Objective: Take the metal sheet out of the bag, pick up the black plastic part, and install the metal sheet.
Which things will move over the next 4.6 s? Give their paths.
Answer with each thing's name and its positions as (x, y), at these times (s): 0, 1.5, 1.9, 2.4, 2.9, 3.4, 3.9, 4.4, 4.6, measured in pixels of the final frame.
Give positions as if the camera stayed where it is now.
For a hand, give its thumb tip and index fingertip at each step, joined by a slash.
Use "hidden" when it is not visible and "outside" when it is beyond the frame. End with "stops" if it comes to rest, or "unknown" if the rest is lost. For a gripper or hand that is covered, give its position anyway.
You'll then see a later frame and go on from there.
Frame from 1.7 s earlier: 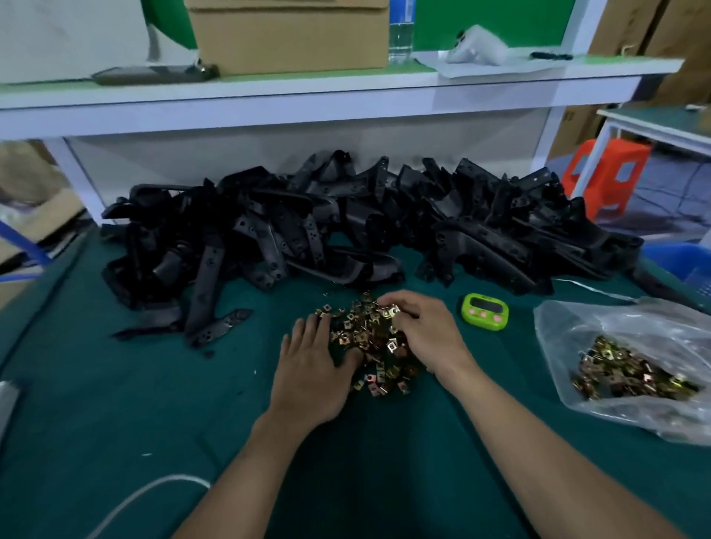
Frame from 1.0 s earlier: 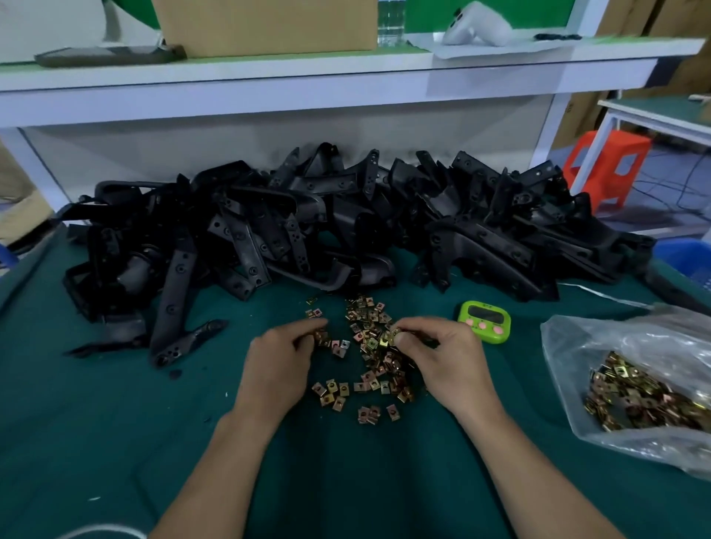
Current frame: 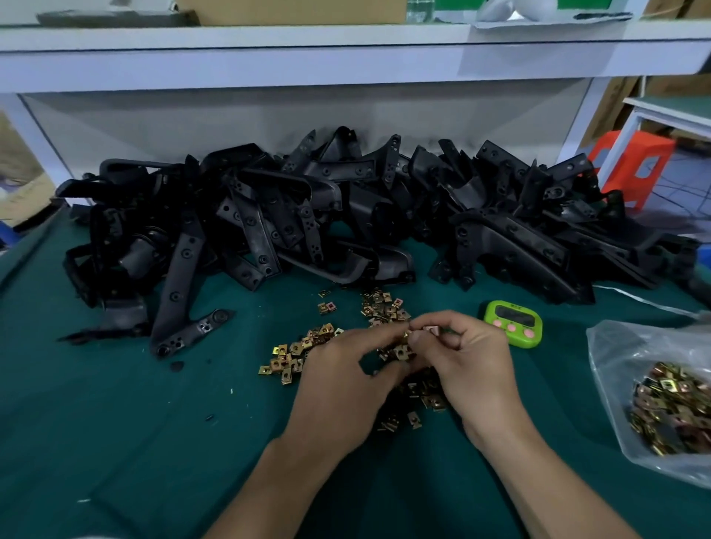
black angled plastic part: (337, 269) (337, 269) (337, 269) (337, 269) (316, 269) (352, 254) (373, 331) (393, 365) (396, 361)
small brass metal clip: (429, 331) (381, 349) (384, 354) (383, 344) hidden hidden hidden hidden hidden
left hand: (408, 364)/(419, 316) (376, 351)/(386, 319) (376, 354)/(387, 317) (376, 343)/(383, 329) (284, 310)/(282, 312) (279, 299)/(281, 306) (331, 319)/(331, 326) (337, 313)/(340, 322) (341, 312)/(342, 318)
right hand: (410, 334)/(407, 323) (384, 353)/(384, 343) (386, 362)/(390, 361) (384, 350)/(384, 340) (327, 280)/(330, 259) (390, 277)/(372, 287) (407, 335)/(398, 323) (403, 321)/(392, 290) (377, 341)/(370, 319)

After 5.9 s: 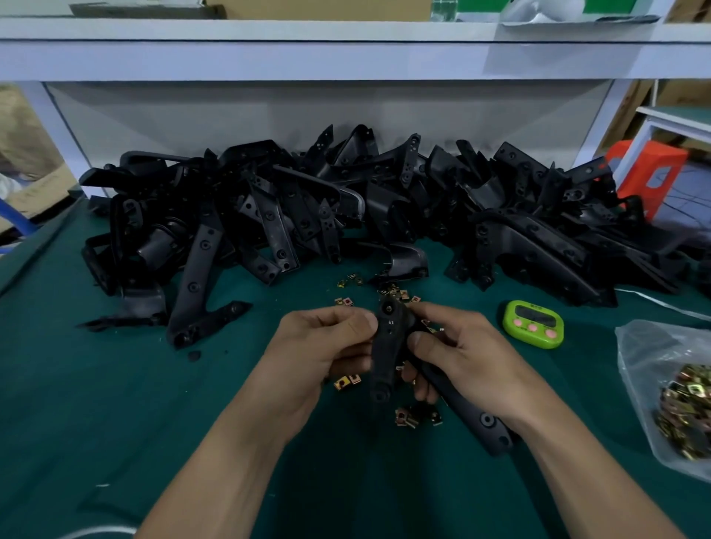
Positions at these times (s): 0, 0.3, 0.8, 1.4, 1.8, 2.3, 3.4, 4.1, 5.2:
black angled plastic part: (420, 350) (414, 350) (413, 349) (413, 347) (411, 352) (422, 351) (426, 346) (436, 340) (436, 344)
small brass metal clip: (375, 322) (377, 323) (379, 325) (382, 328) (383, 334) (395, 319) (397, 316) (411, 299) (407, 307)
small brass metal clip: hidden hidden hidden hidden hidden (342, 363) (374, 343) (379, 328) (382, 343)
left hand: (377, 317)/(384, 322) (374, 325)/(383, 331) (374, 327)/(389, 333) (395, 355)/(397, 338) (380, 328)/(385, 336) (339, 371)/(345, 360) (365, 334)/(359, 324) (392, 343)/(383, 320) (380, 342)/(389, 332)
right hand: (409, 336)/(388, 320) (410, 337)/(387, 317) (410, 334)/(390, 315) (412, 333)/(391, 314) (410, 337)/(389, 322) (419, 332)/(404, 333) (419, 331)/(405, 320) (427, 320)/(412, 310) (426, 322)/(410, 309)

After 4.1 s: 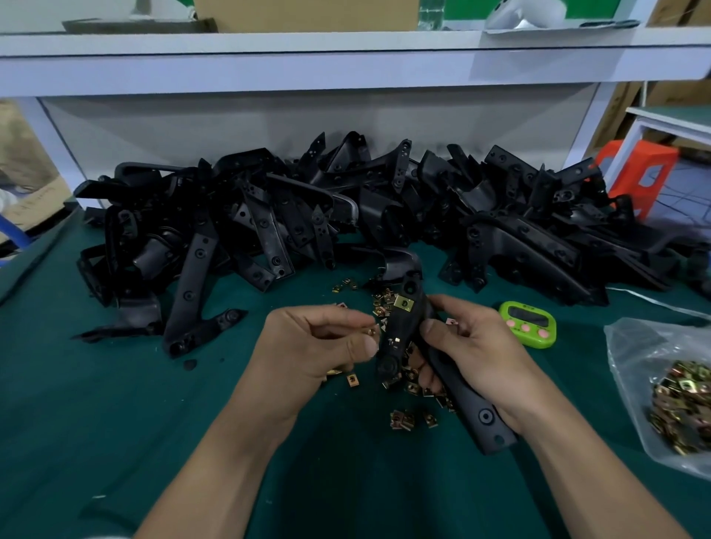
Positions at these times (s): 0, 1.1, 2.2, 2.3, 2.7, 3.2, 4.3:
black angled plastic part: (429, 342) (428, 346) (423, 345) (423, 344) (417, 344) (412, 344) (426, 351)
small brass metal clip: (403, 302) (400, 311) (396, 314) (395, 315) (391, 318) (388, 323) (401, 308)
small brass metal clip: (371, 332) (375, 347) (378, 353) (378, 354) (378, 358) (378, 364) (394, 351)
left hand: (383, 347)/(375, 323) (372, 345)/(382, 336) (374, 354)/(381, 347) (377, 355)/(383, 346) (377, 361)/(382, 352) (376, 368)/(382, 362) (388, 345)/(398, 354)

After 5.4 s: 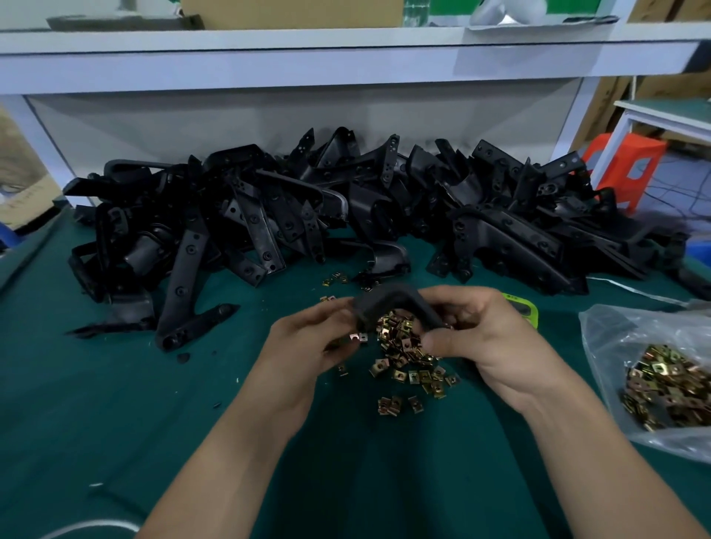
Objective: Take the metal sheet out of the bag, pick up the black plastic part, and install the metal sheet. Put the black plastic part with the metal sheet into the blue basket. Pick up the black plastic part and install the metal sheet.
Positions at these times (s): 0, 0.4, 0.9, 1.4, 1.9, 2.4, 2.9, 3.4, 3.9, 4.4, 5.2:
black angled plastic part: (394, 300) (377, 331) (379, 316) outside outside outside hidden hidden hidden hidden hidden
black angled plastic part: (384, 259) (384, 259) (384, 259) (384, 259) (384, 259) (384, 259) (384, 259) (384, 259) (384, 259) (383, 259) (354, 285)
small brass metal clip: (360, 303) (351, 305) (351, 284) outside outside hidden hidden hidden hidden hidden hidden
small brass metal clip: (352, 341) (344, 341) (346, 321) outside outside hidden hidden hidden hidden hidden hidden
pile of brass metal clips: (400, 350) (400, 350) (400, 350) (400, 350) (400, 350) (400, 350) (400, 350) (400, 350) (340, 343) (344, 325) (344, 325)
left hand: (355, 316)/(368, 310) (349, 330)/(354, 285) (332, 304)/(351, 267) outside outside outside outside (379, 307)/(410, 282) (332, 305)/(302, 284) (316, 304)/(328, 294) (332, 305)/(344, 291)
right hand: (413, 352)/(401, 307) (416, 341)/(394, 319) (414, 337)/(416, 325) (709, 360)/outside outside outside outside (414, 321)/(394, 321) (345, 307)/(359, 267) (386, 255)/(387, 228) (382, 312)/(387, 286)

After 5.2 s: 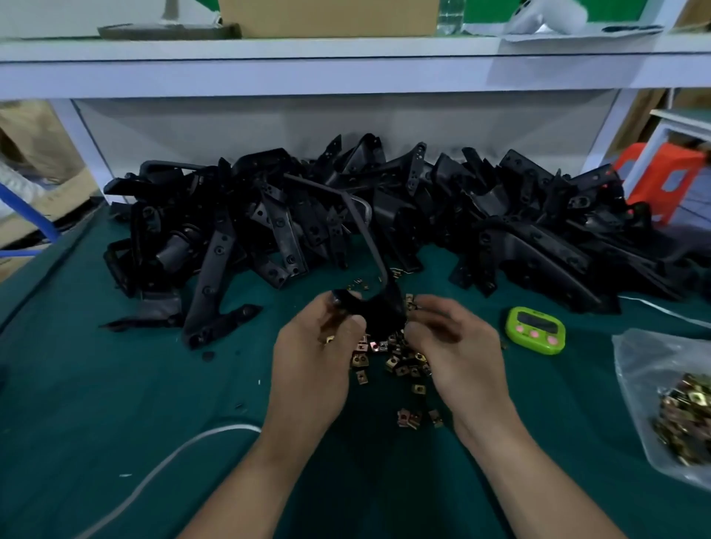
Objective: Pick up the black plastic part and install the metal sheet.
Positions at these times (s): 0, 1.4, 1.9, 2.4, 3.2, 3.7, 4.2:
black angled plastic part: (378, 295) (442, 293) (430, 318) (413, 332) (388, 341) (394, 323) (394, 323)
small brass metal clip: hidden hidden hidden (310, 348) (356, 335) (374, 345) (370, 350)
left hand: (356, 314)/(369, 301) (328, 322)/(336, 295) (304, 327)/(318, 311) (301, 342)/(320, 340) (346, 334)/(353, 335) (376, 343)/(373, 345) (365, 354)/(373, 336)
right hand: (405, 323)/(411, 297) (465, 301)/(470, 326) (450, 316)/(453, 344) (429, 322)/(431, 346) (395, 333)/(392, 324) (371, 352)/(365, 344) (369, 360)/(361, 355)

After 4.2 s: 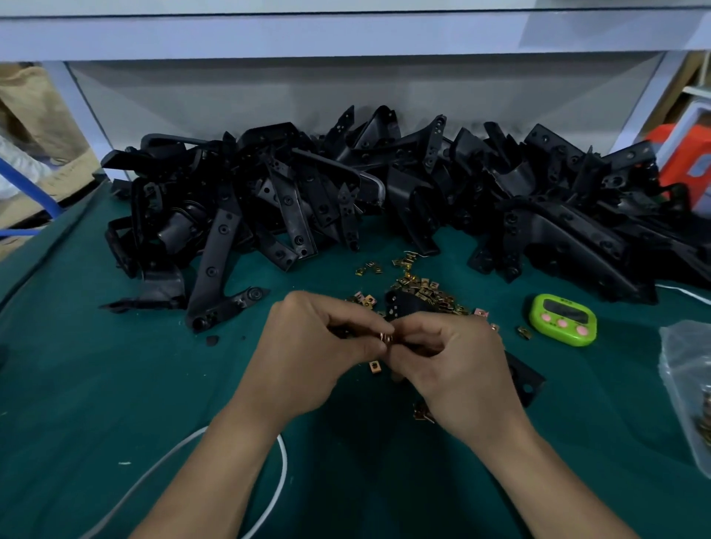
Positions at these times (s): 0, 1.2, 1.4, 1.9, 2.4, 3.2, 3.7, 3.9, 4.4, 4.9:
black angled plastic part: (411, 307) (411, 307) (411, 307) (411, 307) (411, 307) (424, 323) (431, 323) (426, 327) (420, 335) (411, 331)
small brass metal clip: (386, 338) (384, 348) (386, 342) (385, 346) (353, 313) (363, 318) (389, 325) (390, 324) (386, 326) (380, 319)
left hand: (379, 343)/(390, 324) (382, 342)/(388, 344) (382, 330)/(387, 330) (381, 334)/(390, 343) (349, 300)/(353, 318) (357, 324)/(360, 318) (383, 324)/(394, 325) (383, 322)/(394, 326) (379, 319)/(388, 328) (378, 315)/(383, 315)
right hand: (384, 349)/(376, 344) (383, 357)/(387, 356) (386, 348)/(389, 349) (388, 353)/(389, 353) (393, 363)/(390, 362) (438, 327)/(441, 311) (454, 287)/(469, 332) (448, 287)/(463, 329) (432, 294)/(455, 328) (427, 288)/(453, 317)

